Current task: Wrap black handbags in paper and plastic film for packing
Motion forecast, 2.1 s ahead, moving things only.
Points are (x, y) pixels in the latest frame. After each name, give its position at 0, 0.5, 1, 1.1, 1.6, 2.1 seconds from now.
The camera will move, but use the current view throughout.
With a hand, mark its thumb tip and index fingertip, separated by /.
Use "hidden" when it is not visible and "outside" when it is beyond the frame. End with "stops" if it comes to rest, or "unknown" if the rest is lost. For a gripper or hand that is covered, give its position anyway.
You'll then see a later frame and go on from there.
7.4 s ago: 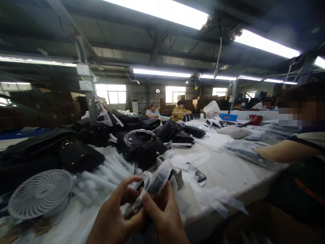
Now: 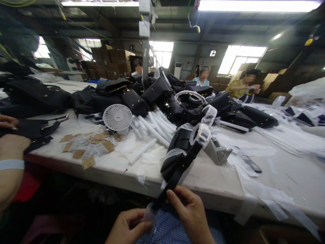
black handbag with strap and film wrapping: (178, 155) (179, 152) (185, 148) (183, 147) (186, 148) (194, 149)
small translucent wrapping strip: (148, 220) (166, 195) (173, 175) (170, 172) (175, 172) (184, 181)
left hand: (153, 223)/(157, 214) (169, 189)/(172, 186) (176, 177)/(172, 175) (173, 173)/(171, 173) (175, 171)/(173, 171) (189, 168)/(185, 170)
right hand: (168, 192)/(166, 198) (176, 185)/(171, 178) (176, 175)/(175, 186) (177, 172)/(174, 187) (181, 173)/(176, 186) (188, 178)/(178, 184)

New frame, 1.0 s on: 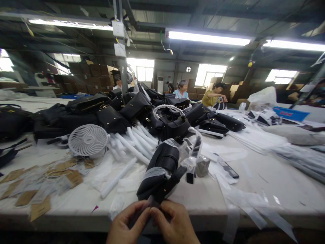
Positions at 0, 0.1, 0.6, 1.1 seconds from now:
black handbag with strap and film wrapping: (161, 168) (160, 167) (163, 169) (171, 169)
small translucent wrapping strip: (149, 207) (145, 204) (151, 201) (160, 213)
left hand: (151, 210)/(150, 205) (147, 206)/(148, 203) (151, 201)/(150, 199) (164, 196)/(163, 197)
right hand: (151, 207)/(152, 221) (151, 203)/(151, 223) (156, 204)/(152, 221) (164, 208)/(155, 217)

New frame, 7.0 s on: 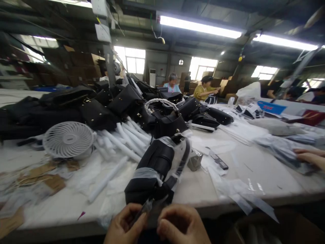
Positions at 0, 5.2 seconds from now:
black handbag with strap and film wrapping: (152, 171) (160, 187)
small translucent wrapping strip: (146, 209) outside
right hand: (160, 223)/(158, 226) outside

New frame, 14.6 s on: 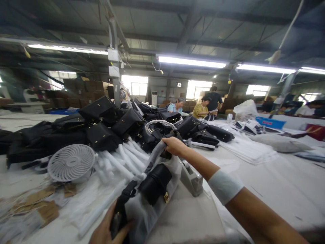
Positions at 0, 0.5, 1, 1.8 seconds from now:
black handbag with strap and film wrapping: (150, 193) (152, 183) (152, 195) (155, 188)
left hand: (130, 215)/(123, 196) (133, 160)/(135, 151) (130, 176)/(119, 161) (153, 186)/(148, 171)
right hand: (168, 147)/(163, 146) (173, 164)/(176, 170) (188, 232)/(180, 201) (206, 210)/(200, 204)

